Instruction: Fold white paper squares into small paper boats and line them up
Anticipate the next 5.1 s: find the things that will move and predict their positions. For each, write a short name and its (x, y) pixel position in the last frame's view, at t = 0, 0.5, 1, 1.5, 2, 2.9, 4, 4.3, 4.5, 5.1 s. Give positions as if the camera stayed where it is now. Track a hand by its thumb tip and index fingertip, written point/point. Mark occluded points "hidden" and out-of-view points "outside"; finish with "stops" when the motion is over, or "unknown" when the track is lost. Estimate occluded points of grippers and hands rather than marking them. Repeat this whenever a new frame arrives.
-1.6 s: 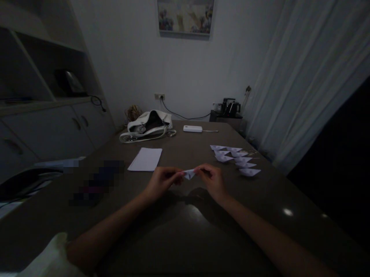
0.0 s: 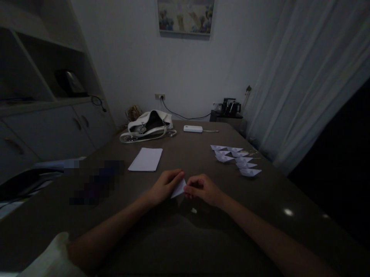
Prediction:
white folded paper boat: (180, 189) (187, 177) (189, 178) (188, 177) (186, 174) (184, 177) (188, 181) (187, 182) (186, 175) (185, 167)
left hand: (186, 174)/(181, 184) (189, 179)/(192, 172) (190, 180)/(191, 173) (187, 175)/(189, 172) (188, 178)/(182, 170) (185, 171)/(182, 176) (187, 176)/(187, 173) (187, 176)/(187, 177) (182, 168)/(180, 169) (175, 162)/(172, 164)
right hand: (184, 188)/(188, 195) (189, 176)/(191, 176) (189, 177)/(189, 174) (191, 175)/(190, 173) (185, 180)/(188, 182) (184, 183)/(187, 191) (191, 174)/(190, 176) (190, 175)/(189, 177) (194, 171)/(194, 172) (198, 165)/(197, 167)

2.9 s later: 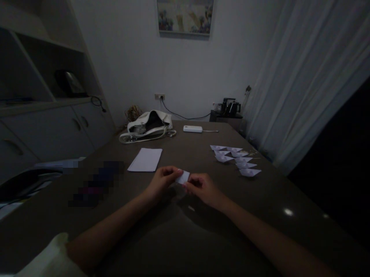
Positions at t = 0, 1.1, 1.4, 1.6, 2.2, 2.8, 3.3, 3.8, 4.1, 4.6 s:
white folded paper boat: (183, 178) (188, 181) (186, 182) (185, 175) (184, 167) (184, 175) (188, 178) stops
left hand: (184, 172)/(181, 176) (186, 176)/(186, 174) (186, 176)/(186, 177) (181, 169)/(180, 170) (174, 163)/(171, 165) (187, 181)/(187, 173) (188, 181)/(188, 177) (188, 181)/(189, 180) (188, 181)/(189, 180) (188, 183)/(184, 188)
right hand: (184, 184)/(186, 191) (190, 175)/(189, 176) (189, 176)/(188, 177) (194, 171)/(193, 172) (197, 165)/(197, 167) (195, 171)/(195, 172) (189, 177)/(189, 178) (188, 177)/(189, 179) (187, 178)/(189, 184) (188, 179)/(192, 187)

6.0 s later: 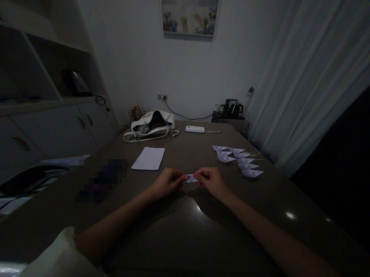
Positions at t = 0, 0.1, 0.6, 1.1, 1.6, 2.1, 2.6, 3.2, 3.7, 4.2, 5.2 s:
white folded paper boat: (191, 178) (191, 179) (189, 178) (195, 172) (192, 171) (191, 171) (192, 171) (194, 176) (194, 177) (191, 186) (190, 183)
left hand: (189, 177)/(182, 187) (190, 179)/(184, 187) (186, 179)/(187, 183) (191, 176)/(193, 180) (192, 181)/(194, 176) (192, 180)/(193, 175) (192, 179)/(193, 176) (189, 178)/(193, 174) (189, 180)/(192, 176) (192, 191)/(194, 186) (188, 183)/(190, 182)
right hand: (193, 175)/(195, 179) (194, 175)/(194, 179) (191, 174)/(193, 176) (192, 177)/(196, 167) (191, 178)/(193, 176) (191, 176)/(191, 175) (192, 176)/(192, 174) (193, 174)/(195, 172) (193, 176)/(193, 175) (189, 189)/(186, 182) (189, 183)/(194, 180)

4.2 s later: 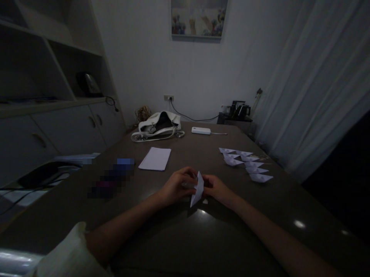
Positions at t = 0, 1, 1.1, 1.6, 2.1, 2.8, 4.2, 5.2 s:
white folded paper boat: (198, 189) (196, 185) (196, 184) (195, 178) (198, 181) (198, 183) (198, 184) (198, 188)
left hand: (199, 193)/(201, 188) (195, 185)/(197, 184) (194, 184)/(195, 184) (194, 184)/(196, 179) (194, 184)/(200, 177) (196, 178)/(196, 176) (198, 177)/(194, 179) (199, 180)/(197, 183)
right hand: (196, 191)/(193, 183) (195, 185)/(201, 182) (196, 183)/(202, 182) (197, 178)/(196, 181) (198, 179)/(197, 179) (199, 180)/(197, 181) (201, 175)/(200, 172) (204, 176)/(203, 176)

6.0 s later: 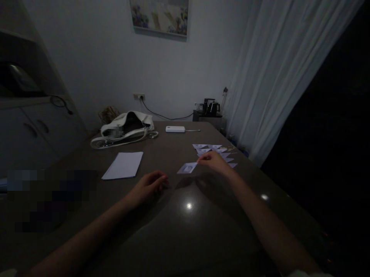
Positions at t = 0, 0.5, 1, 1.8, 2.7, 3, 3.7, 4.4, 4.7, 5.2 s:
white folded paper boat: (187, 168) (206, 159) stops
white paper sheet: (124, 165) (124, 165) (124, 165) (124, 165) (125, 164) (124, 162) (123, 161) (163, 184) (167, 182) (164, 180)
left hand: (169, 177)/(168, 182) (170, 178)/(168, 184) (170, 178)/(168, 184) (144, 175)/(146, 168) (125, 178)/(130, 169) (127, 172)/(130, 169) (133, 166)/(132, 168) (162, 182)/(162, 177) (163, 184)/(168, 179) (164, 190)/(165, 182)
right hand: (197, 162)/(197, 163) (216, 157)/(216, 159) (216, 158)/(217, 160) (204, 157)/(203, 158) (192, 171)/(191, 173) (192, 171)/(191, 173) (190, 172)/(188, 169) (178, 185)/(176, 176) (178, 183)/(177, 173) (174, 183)/(175, 178)

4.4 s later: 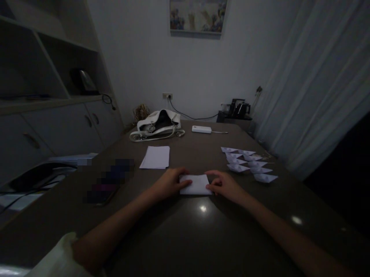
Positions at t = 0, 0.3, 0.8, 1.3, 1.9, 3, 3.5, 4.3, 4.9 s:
white paper sheet: (194, 184) (199, 182) (196, 180) (193, 176) (192, 174) (193, 174) (192, 176) (189, 177) (194, 175)
left hand: (192, 181)/(191, 176) (193, 183)/(197, 179) (193, 190)/(193, 182) (191, 188)/(191, 179) (189, 188)/(189, 178) (186, 187)/(190, 179) (186, 187)/(190, 179) (180, 192)/(176, 184) (186, 187)/(187, 190)
right hand: (206, 188)/(205, 178) (207, 185)/(205, 174) (203, 184)/(204, 180) (203, 185)/(202, 182) (204, 185)/(200, 182) (203, 190)/(198, 181) (211, 197)/(202, 191) (214, 199)/(206, 197) (205, 189)/(202, 183)

